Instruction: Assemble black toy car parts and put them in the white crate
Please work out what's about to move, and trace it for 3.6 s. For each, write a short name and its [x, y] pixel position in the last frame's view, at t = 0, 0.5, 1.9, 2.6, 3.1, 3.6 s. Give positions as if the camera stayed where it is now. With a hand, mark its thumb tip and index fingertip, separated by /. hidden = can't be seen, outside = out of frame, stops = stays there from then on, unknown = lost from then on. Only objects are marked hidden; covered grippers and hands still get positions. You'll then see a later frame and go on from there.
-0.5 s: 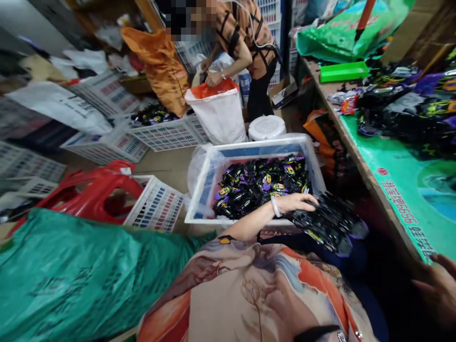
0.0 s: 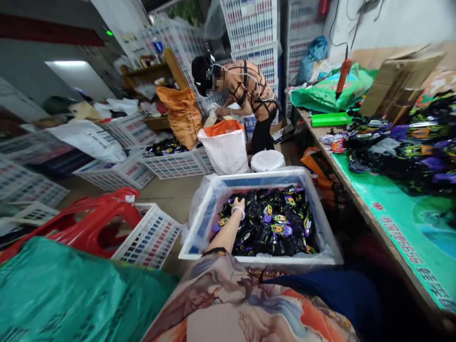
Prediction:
black toy car body: hidden hidden hidden outside outside [405, 238]

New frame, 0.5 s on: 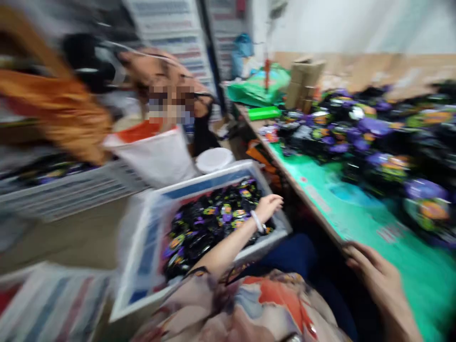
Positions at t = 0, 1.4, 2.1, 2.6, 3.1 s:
black toy car body: hidden hidden [359, 196] [354, 200] [319, 204]
black toy car body: hidden [412, 211] [402, 224] [377, 223] [351, 222]

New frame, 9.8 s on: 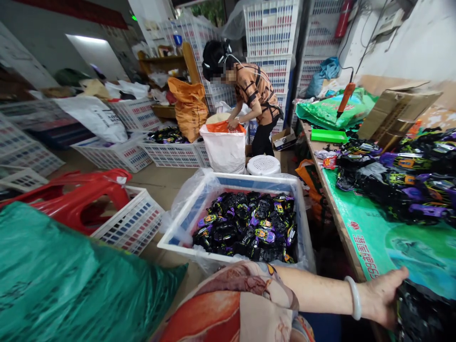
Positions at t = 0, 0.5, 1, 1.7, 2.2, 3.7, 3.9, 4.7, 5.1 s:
black toy car body: [420, 314] [427, 321] [421, 321] [435, 333] [388, 305] [232, 213] hidden hidden hidden
black toy car body: hidden hidden outside outside [449, 335] [255, 225] hidden hidden hidden
left hand: [400, 262]/[435, 303] [406, 270]/[448, 309] [408, 267]/[447, 304] [423, 280]/[436, 293] [381, 260]/[394, 271] [223, 207]/[230, 210] [222, 216]/[226, 217] outside outside

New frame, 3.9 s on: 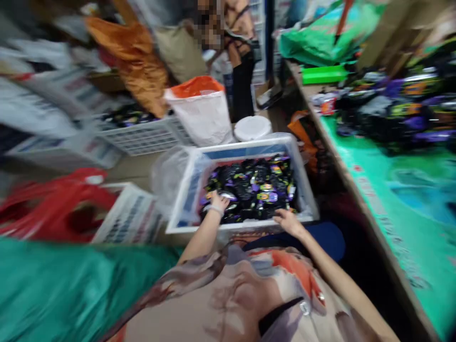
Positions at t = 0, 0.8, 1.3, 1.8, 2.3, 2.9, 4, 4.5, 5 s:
black and purple toy car body: hidden outside outside [445, 197] [435, 195] [403, 185] [326, 199] [239, 186] hidden
black toy car body: hidden outside outside outside outside outside hidden [270, 182] hidden
left hand: [216, 190]/[221, 190] outside outside [422, 201]/[418, 193] [404, 205]/[413, 157] [374, 179]/[365, 134] [310, 170]/[325, 166] [236, 191]/[242, 189] unknown

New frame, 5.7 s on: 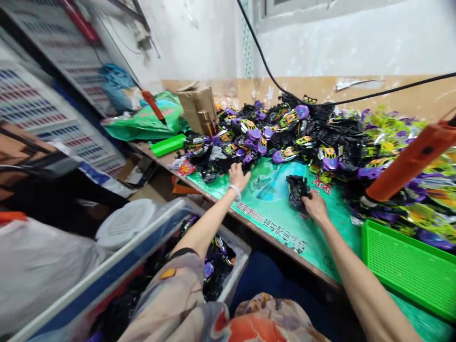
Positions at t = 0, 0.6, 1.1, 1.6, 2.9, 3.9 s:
black and purple toy car body: [298, 191] [289, 197] [299, 193] [297, 190] [294, 191] hidden
black toy car body: hidden [252, 168] [265, 175] [259, 183] [245, 207] hidden
left hand: [247, 173]/[242, 165] [254, 162]/[252, 161] [259, 180]/[257, 182] [257, 193]/[254, 191] [246, 226]/[241, 220] [160, 277]/[156, 277]
right hand: [302, 197]/[302, 199] [302, 203]/[299, 204] [310, 199]/[305, 199] [308, 199]/[304, 200] [301, 201]/[299, 195] [232, 247]/[229, 244]

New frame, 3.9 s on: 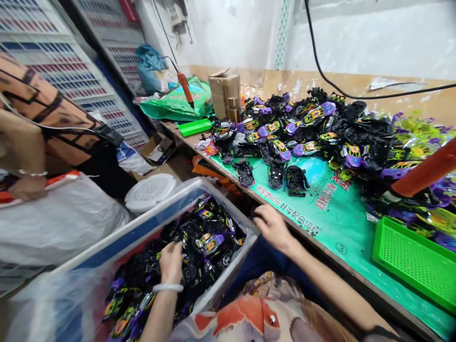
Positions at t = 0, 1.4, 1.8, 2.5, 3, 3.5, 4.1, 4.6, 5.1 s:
black and purple toy car body: [244, 173] [266, 193] [267, 197] [248, 210] [241, 217] [235, 223] [213, 234] [212, 235] hidden
black toy car body: [296, 181] [304, 184] [296, 191] [273, 205] [267, 212] [261, 219] [237, 225] [235, 225] hidden
left hand: [188, 236]/[184, 236] [257, 185]/[265, 184] [257, 188]/[264, 190] [242, 212]/[241, 198] [235, 224]/[233, 206] [228, 228]/[229, 213] [209, 235]/[209, 222] [205, 232]/[206, 223] [172, 230]/[168, 230]
right hand: [257, 217]/[254, 215] [311, 192]/[312, 193] [303, 202]/[305, 202] [281, 221]/[285, 213] [275, 230]/[279, 220] [266, 235]/[271, 226] [245, 237]/[249, 231] [240, 235]/[243, 231] [239, 222]/[236, 218]

